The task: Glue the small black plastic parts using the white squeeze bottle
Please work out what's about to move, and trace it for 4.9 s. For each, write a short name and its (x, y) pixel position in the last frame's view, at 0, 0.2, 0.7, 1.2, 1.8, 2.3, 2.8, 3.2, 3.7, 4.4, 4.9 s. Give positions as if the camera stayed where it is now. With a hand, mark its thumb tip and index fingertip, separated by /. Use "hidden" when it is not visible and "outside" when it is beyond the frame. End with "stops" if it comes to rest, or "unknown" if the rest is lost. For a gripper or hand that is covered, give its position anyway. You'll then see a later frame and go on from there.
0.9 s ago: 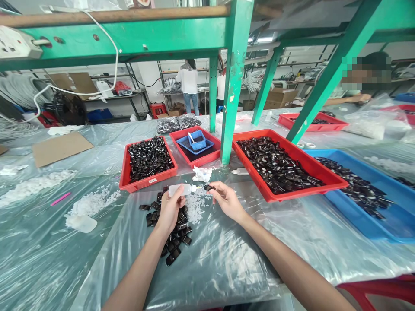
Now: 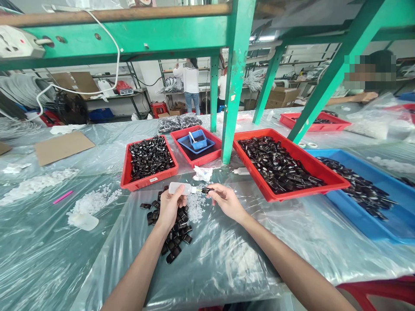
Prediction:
white squeeze bottle: (180, 188) (180, 188) (180, 187) (179, 187) (179, 188) (179, 188) (179, 187) (172, 185) stops
small black plastic part: (206, 190) (205, 191) (205, 189) (206, 189) (206, 189) (206, 190) (209, 186) (226, 183) (230, 187) stops
small black plastic part: hidden hidden hidden hidden hidden hidden hidden hidden hidden (199, 199) (204, 189)
left hand: (185, 184)/(187, 191) (185, 184)/(187, 192) (184, 184)/(186, 190) (183, 184)/(186, 189) (183, 184)/(186, 189) (183, 185)/(186, 189) (183, 184)/(186, 187) (174, 181)/(178, 186) (169, 179)/(174, 185) (169, 179)/(174, 184) (173, 181)/(176, 185)
right hand: (208, 191)/(206, 190) (208, 192)/(206, 190) (209, 191)/(205, 189) (207, 192)/(204, 186) (208, 193)/(204, 186) (208, 193)/(204, 187) (211, 188)/(207, 183) (226, 185)/(224, 184) (194, 217)/(185, 207) (202, 199)/(201, 200) (205, 192)/(209, 191)

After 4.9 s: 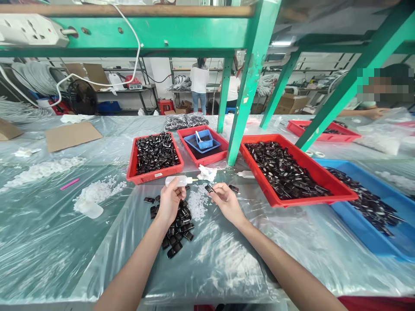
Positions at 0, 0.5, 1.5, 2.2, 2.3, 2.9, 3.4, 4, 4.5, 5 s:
white squeeze bottle: (176, 181) (179, 182) (178, 181) (184, 184) stops
small black plastic part: (209, 188) (230, 184) (221, 189) (212, 190) stops
left hand: (180, 178)/(182, 182) (181, 178)/(184, 182) (180, 178)/(183, 182) (188, 181)/(190, 186) stops
right hand: (210, 192)/(214, 191) (224, 189)/(226, 186) (217, 191)/(218, 192) (213, 193)/(212, 190) (213, 193)/(212, 190) (213, 194)/(207, 191) (214, 194)/(206, 192) (213, 195)/(206, 193) (214, 192)/(206, 190) (213, 195)/(209, 187)

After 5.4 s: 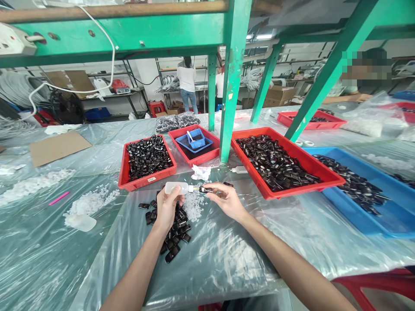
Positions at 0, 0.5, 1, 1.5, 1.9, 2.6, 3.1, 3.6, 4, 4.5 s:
small black plastic part: (205, 189) (206, 190) (207, 188) (227, 182) (228, 185) stops
small black plastic part: hidden hidden hidden hidden hidden (197, 234) (217, 200) (217, 193) (220, 194) (220, 194)
small black plastic part: hidden hidden hidden hidden hidden (188, 232) (211, 193) (211, 190) (208, 198) (208, 198)
left hand: (181, 185)/(183, 188) (182, 186)/(183, 189) (180, 185)/(182, 186) (176, 183)/(178, 186) stops
right hand: (206, 194)/(202, 188) (207, 193)/(203, 188) (209, 190)/(208, 185) (227, 182)/(225, 182) (208, 195)/(202, 192) (188, 238)/(184, 231) (211, 198)/(206, 193) (210, 193)/(209, 191) (214, 193)/(220, 199) (215, 192)/(217, 199)

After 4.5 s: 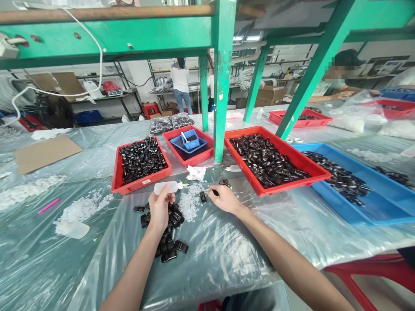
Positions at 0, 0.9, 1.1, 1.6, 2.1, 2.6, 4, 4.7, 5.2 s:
small black plastic part: (215, 193) (201, 189) (200, 189) stops
right hand: (210, 191)/(212, 198) (201, 193)/(198, 185) (200, 193)/(200, 189) stops

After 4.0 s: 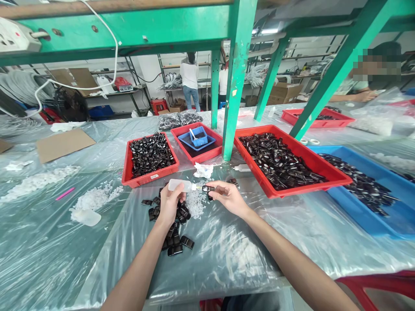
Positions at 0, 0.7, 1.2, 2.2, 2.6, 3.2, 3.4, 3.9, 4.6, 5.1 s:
small black plastic part: (207, 188) (208, 189) (208, 190) (209, 188) (209, 189) (209, 188) (217, 181) (232, 182) stops
right hand: (207, 193)/(205, 185) (208, 193)/(205, 186) (207, 193)/(206, 187) (207, 193)/(207, 187) (208, 193)/(207, 187) (209, 193)/(207, 187) (216, 184)/(214, 178) (234, 182)/(228, 179) (215, 198)/(204, 196) (213, 195)/(211, 196)

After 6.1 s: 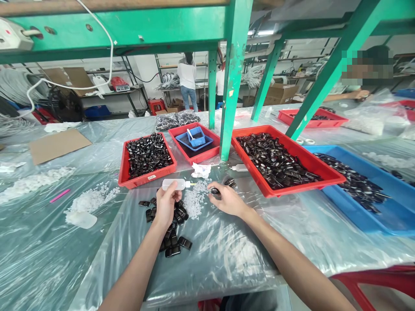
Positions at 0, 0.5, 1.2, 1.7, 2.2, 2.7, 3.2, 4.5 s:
small black plastic part: (215, 191) (206, 187) stops

